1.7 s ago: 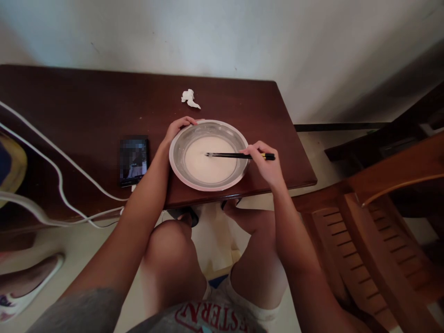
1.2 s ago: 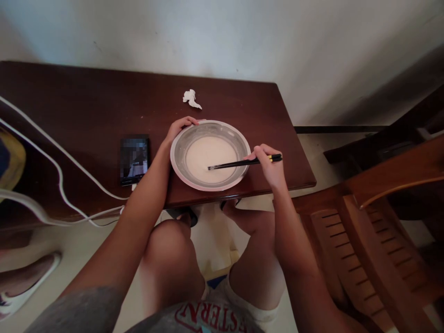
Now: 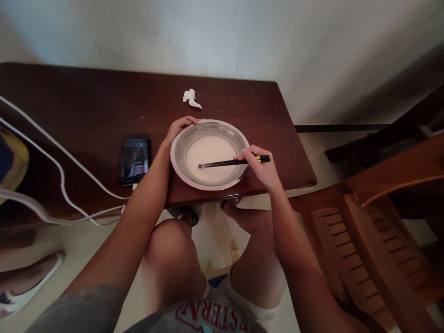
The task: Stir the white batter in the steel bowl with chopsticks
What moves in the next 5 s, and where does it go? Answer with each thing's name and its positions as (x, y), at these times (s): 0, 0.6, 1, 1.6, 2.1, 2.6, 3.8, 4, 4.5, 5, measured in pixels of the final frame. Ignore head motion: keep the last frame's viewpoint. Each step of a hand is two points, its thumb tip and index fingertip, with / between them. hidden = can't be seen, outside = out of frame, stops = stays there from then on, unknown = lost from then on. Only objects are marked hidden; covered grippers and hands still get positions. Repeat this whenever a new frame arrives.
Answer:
pair of black chopsticks: (234, 162) (244, 161) (244, 161) (242, 156) (241, 161) (238, 156) (247, 155) (239, 162) (239, 155) (249, 159)
right hand: (245, 150)/(242, 160) (253, 145)/(247, 158) (253, 144)/(248, 158) (251, 146)/(247, 157) (251, 146)/(247, 158) (248, 148)/(244, 157) (257, 144)/(252, 155) (250, 147)/(247, 159) (249, 146)/(246, 156) (258, 142)/(252, 156)

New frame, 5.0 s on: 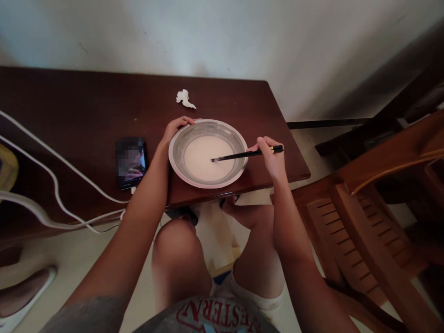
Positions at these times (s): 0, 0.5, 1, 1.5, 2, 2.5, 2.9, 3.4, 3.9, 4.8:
pair of black chopsticks: (248, 154) (236, 159) (243, 152) (246, 156) (234, 157) (244, 152) (246, 153) (241, 157) (234, 154) (247, 155)
right hand: (256, 138)/(251, 152) (247, 146)/(243, 156) (252, 142)/(249, 152) (253, 141)/(249, 154) (245, 146)/(242, 154) (252, 140)/(248, 152) (253, 140)/(249, 152) (250, 142)/(246, 154) (244, 146)/(240, 153) (255, 139)/(250, 153)

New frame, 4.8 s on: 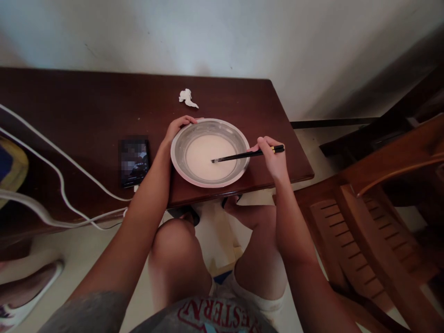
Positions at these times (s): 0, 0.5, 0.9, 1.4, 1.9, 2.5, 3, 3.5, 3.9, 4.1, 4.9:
pair of black chopsticks: (248, 154) (235, 156) (235, 155) (246, 152) (238, 157) (248, 152) (239, 156) (236, 151) (235, 152) (249, 154) (239, 138)
right hand: (256, 138)/(251, 152) (245, 145)/(242, 153) (245, 144)/(242, 153) (254, 138)/(250, 151) (248, 142)/(244, 153) (256, 138)/(250, 151) (247, 145)/(246, 154) (245, 144)/(242, 151) (245, 142)/(243, 152) (255, 136)/(251, 152) (252, 107)/(249, 120)

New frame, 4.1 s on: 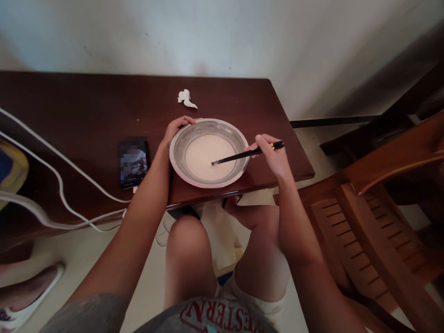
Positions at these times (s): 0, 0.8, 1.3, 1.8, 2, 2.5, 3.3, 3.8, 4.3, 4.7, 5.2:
pair of black chopsticks: (248, 154) (238, 138) (232, 134) (229, 134) (233, 139) (225, 138) (225, 136) (234, 135) (231, 139) (229, 140) (234, 134)
right hand: (254, 135)/(250, 151) (250, 106)/(247, 119) (248, 101)/(243, 112) (245, 108)/(244, 119) (245, 108)/(241, 121) (238, 111)/(235, 122) (239, 112)/(236, 124) (252, 108)/(242, 124) (244, 111)/(238, 126) (241, 113)/(238, 127) (249, 109)/(243, 124)

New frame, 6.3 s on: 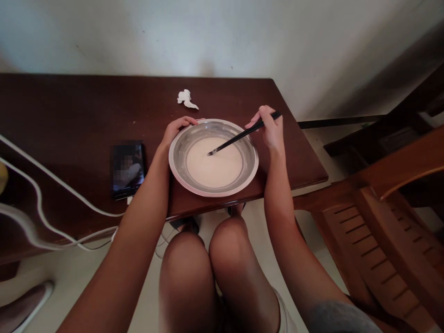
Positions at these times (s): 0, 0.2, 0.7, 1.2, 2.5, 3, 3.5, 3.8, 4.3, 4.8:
pair of black chopsticks: (244, 134) (245, 142) (237, 139) (249, 133) (240, 143) (242, 135) (247, 140) (248, 135) (241, 144) (237, 137)
right hand: (267, 104)/(254, 122) (261, 106)/(252, 126) (255, 108)/(249, 124) (270, 103)/(257, 122) (256, 109)/(249, 127) (265, 105)/(251, 124) (266, 106)/(252, 124) (267, 102)/(255, 123) (257, 106)/(248, 128) (255, 107)/(247, 124)

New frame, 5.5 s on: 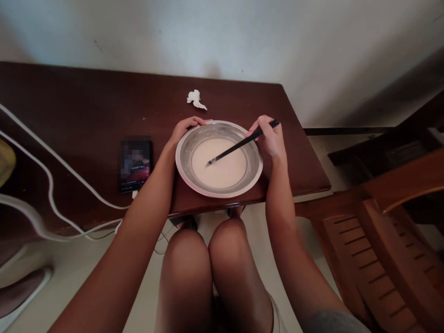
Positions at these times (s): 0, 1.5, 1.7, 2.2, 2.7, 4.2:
pair of black chopsticks: (243, 142) (248, 139) (250, 145) (243, 147) (252, 138) (249, 138)
right hand: (264, 115)/(255, 132) (270, 112)/(258, 130) (268, 113)/(257, 132) (265, 115)/(254, 133) (275, 111)/(261, 129) (270, 113)/(257, 129)

